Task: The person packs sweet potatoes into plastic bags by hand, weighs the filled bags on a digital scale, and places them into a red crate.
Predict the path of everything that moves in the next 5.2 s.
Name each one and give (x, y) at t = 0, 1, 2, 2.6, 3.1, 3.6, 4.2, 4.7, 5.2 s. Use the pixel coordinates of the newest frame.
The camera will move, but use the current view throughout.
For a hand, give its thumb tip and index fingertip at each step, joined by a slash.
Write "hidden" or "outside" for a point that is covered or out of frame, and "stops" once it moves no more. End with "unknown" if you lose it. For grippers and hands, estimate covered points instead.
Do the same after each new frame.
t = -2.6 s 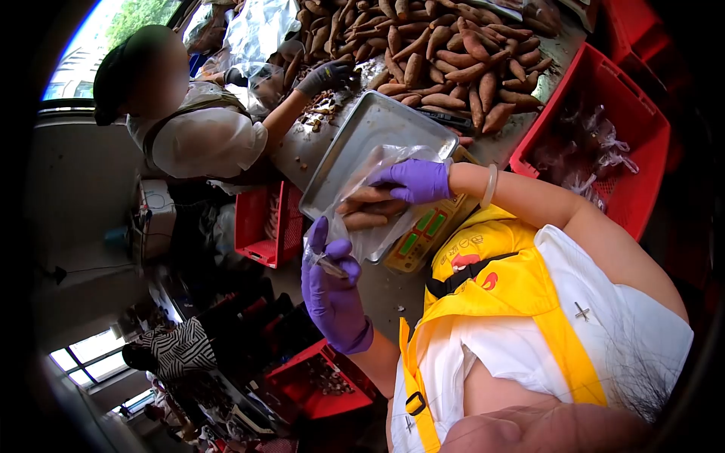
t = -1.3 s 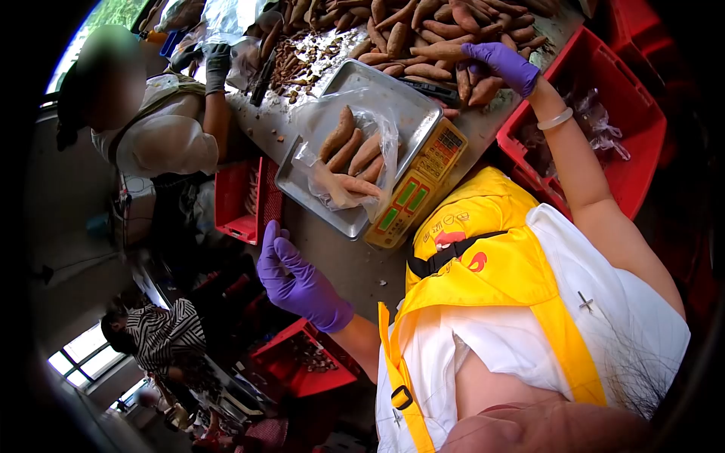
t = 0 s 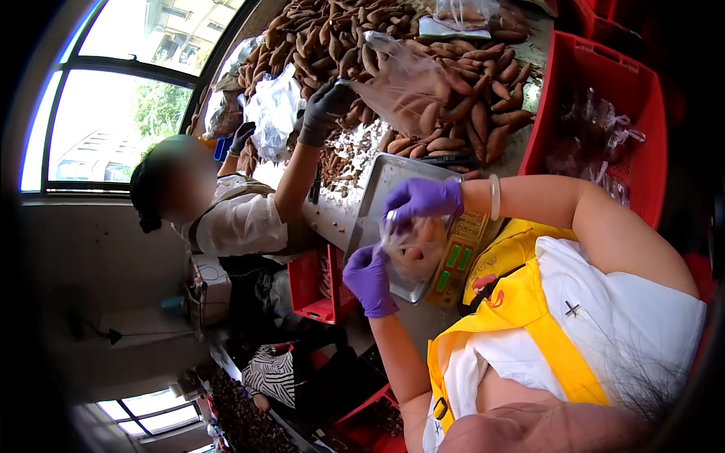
clear plastic bag of sweet potatoes: (415, 246) (436, 242) (633, 166) (615, 181) (606, 178) (606, 178) hidden hidden hidden
clear plastic bag of sweet potatoes: (410, 91) (410, 91) (410, 91) (410, 91) (410, 91) (410, 91) (410, 91) (414, 107) (369, 153)
clear plastic bag of sweet potatoes: hidden (609, 130) (609, 130) (608, 137) (624, 136) (623, 142) (623, 142) (623, 142) hidden
left hand: (387, 254)/(375, 245) (428, 229)/(421, 197) (597, 108)/(601, 97) (619, 128)/(617, 126) (616, 127)/(622, 115) (595, 164)/(598, 151) (558, 181)/(551, 167) (501, 276)/(494, 260) (440, 309)/(432, 293)
right hand: (392, 225)/(385, 226) (413, 230)/(411, 230) (645, 154)/(634, 157) (623, 167)/(621, 169) (626, 151)/(637, 146) (579, 153)/(579, 156) (515, 44)/(516, 28) (363, 101)/(365, 96) (296, 117)/(301, 127)

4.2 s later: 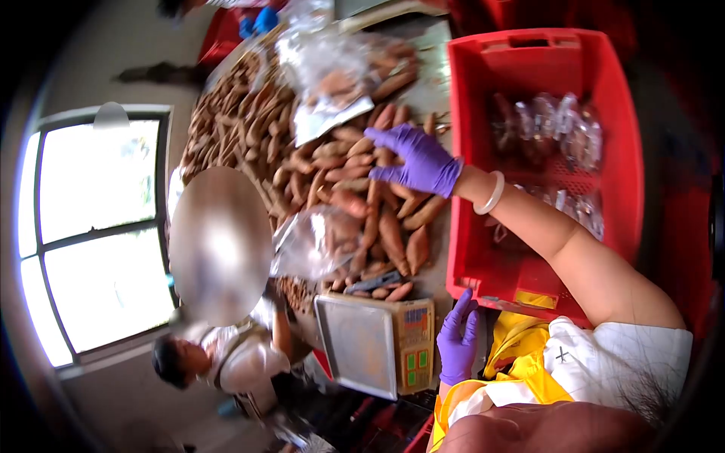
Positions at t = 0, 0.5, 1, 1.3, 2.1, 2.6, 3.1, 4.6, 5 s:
clear plastic bag of sweet potatoes: (321, 241) (324, 246) (292, 350) (350, 386) (333, 440) (337, 397) (357, 397) (347, 415) outside
sweet potato: hidden hidden hidden hidden hidden hidden hidden (340, 391) (307, 364)
left hand: (476, 315)/(468, 296) (435, 402)/(427, 391) (389, 434)/(380, 426) (402, 428)/(392, 420) (331, 414)/(296, 433) (344, 427)/(341, 423) (343, 440)/(339, 422) (337, 433)/(332, 415) outside
right hand: (373, 173)/(369, 134) (274, 273)/(276, 261) (229, 353)/(237, 352) (308, 385)/(308, 381) (315, 436)/(294, 430) (363, 390)/(360, 385) (379, 373)/(373, 364) (337, 381)/(336, 380) (314, 343)/(301, 333)

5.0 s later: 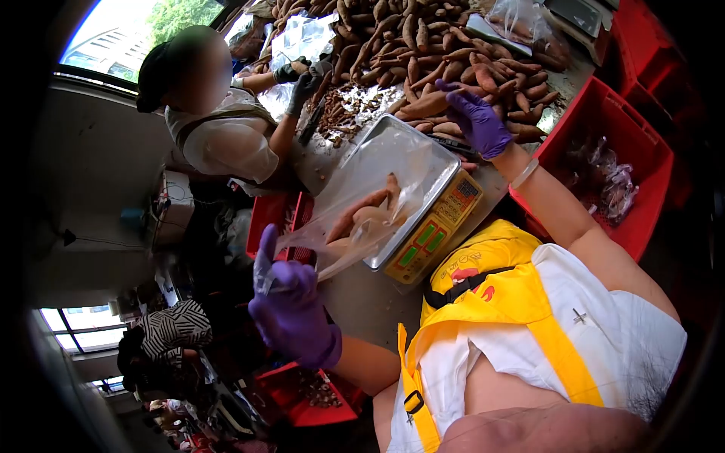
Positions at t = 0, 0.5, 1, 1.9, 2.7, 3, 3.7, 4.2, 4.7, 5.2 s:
clear plastic bag of sweet potatoes: (362, 215) (329, 340) (321, 341) (368, 206) (380, 211) (381, 208) (391, 200) (411, 213) (439, 208) (582, 168)
sweet potato: (426, 106) (397, 175) (392, 181) hidden hidden hidden hidden hidden hidden hidden
left hand: (245, 305)/(267, 231) (247, 402)/(242, 370) (243, 398)/(240, 359) (318, 271)/(322, 242) (362, 187)/(354, 177) (323, 214)/(317, 208) (338, 213)/(329, 195) (389, 200)/(384, 185) (439, 181)/(436, 162) (420, 214)/(423, 205)
right hand: (453, 97)/(439, 85) (428, 142)/(420, 126) (406, 174)/(378, 164) (418, 138)/(403, 108) (334, 187)/(308, 183) (401, 181)/(399, 188) (398, 217)/(380, 215) (381, 192)/(386, 201) (424, 205)/(401, 165) (588, 155)/(587, 163)

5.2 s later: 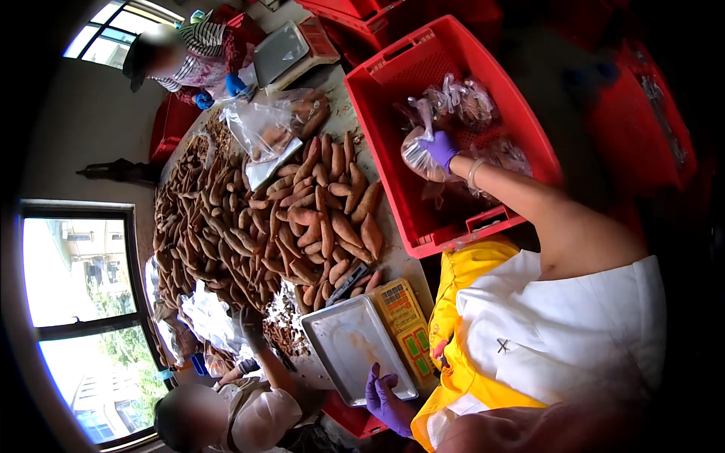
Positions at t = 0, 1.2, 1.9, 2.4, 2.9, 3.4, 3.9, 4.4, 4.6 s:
clear plastic bag of sweet potatoes: (309, 112) (298, 117) (280, 261) (352, 362) (346, 373) (352, 366) (352, 388) stops
left hand: (378, 381)/(375, 371) (421, 387)/(419, 379) (365, 365)/(334, 375) (368, 406)/(356, 409) (351, 378)/(325, 400) (349, 388)/(327, 407) (345, 431)/(338, 415) (337, 447)/(325, 433) (352, 417)/(332, 417)
right hand: (415, 142)/(424, 143) (268, 98)/(267, 94) (175, 244)/(167, 257) (332, 333)/(304, 306) (350, 394)/(306, 378) (347, 356)/(345, 363) (316, 365)/(307, 363) (365, 388)/(363, 375) (358, 390)/(361, 382)

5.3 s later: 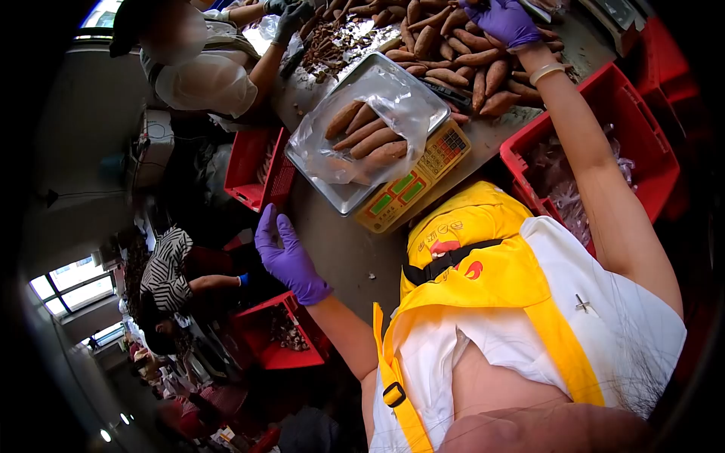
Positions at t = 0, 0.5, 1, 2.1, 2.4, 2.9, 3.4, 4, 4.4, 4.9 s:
clear plastic bag of sweet potatoes: (366, 134) (366, 134) (362, 157) (324, 185) (297, 294) (299, 346) (350, 141) (365, 123) (365, 123) (359, 142)
sweet potato: hidden hidden (373, 149) (384, 87) (373, 130) (367, 136) (437, 72) hidden hidden hidden
left hand: (281, 216)/(266, 209) (340, 135)/(283, 133) (301, 211)/(318, 189) (221, 245)/(231, 209) (221, 354)/(225, 321) (238, 386)/(231, 363) (266, 221)/(276, 190) (316, 195)/(275, 184) (352, 160)/(282, 140) (307, 159)/(311, 155)
right hand: outside (362, 116)/(342, 106) (381, 176)/(375, 171) (411, 84)/(407, 82) (398, 108)/(385, 78) (391, 140)/(355, 117) (426, 65)/(425, 73) (457, 0)/outside (394, 63)/(402, 24) (384, 70)/(378, 34)

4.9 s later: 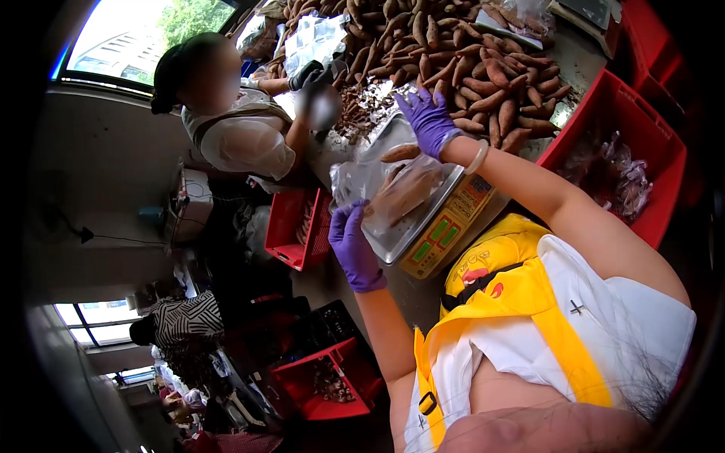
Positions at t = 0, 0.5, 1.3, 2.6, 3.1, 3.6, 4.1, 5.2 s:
clear plastic bag of sweet potatoes: (399, 193) (401, 194) (402, 204) (421, 211) (408, 213) (429, 215) (573, 167) hidden
left hand: (356, 211)/(359, 208) (352, 221)/(351, 189) (384, 176)/(353, 138) (382, 187)/(376, 171) (352, 180)/(351, 180) (437, 155)/(431, 144) (470, 176)/(467, 150) (447, 224)/(438, 205)
right hand: (409, 128)/(399, 96) (367, 131)/(361, 155) (360, 175)/(332, 155) (374, 185)/(364, 173) (385, 192)/(389, 193) (417, 216)/(411, 155) (581, 166)/(579, 165) (542, 40)/(558, 30)

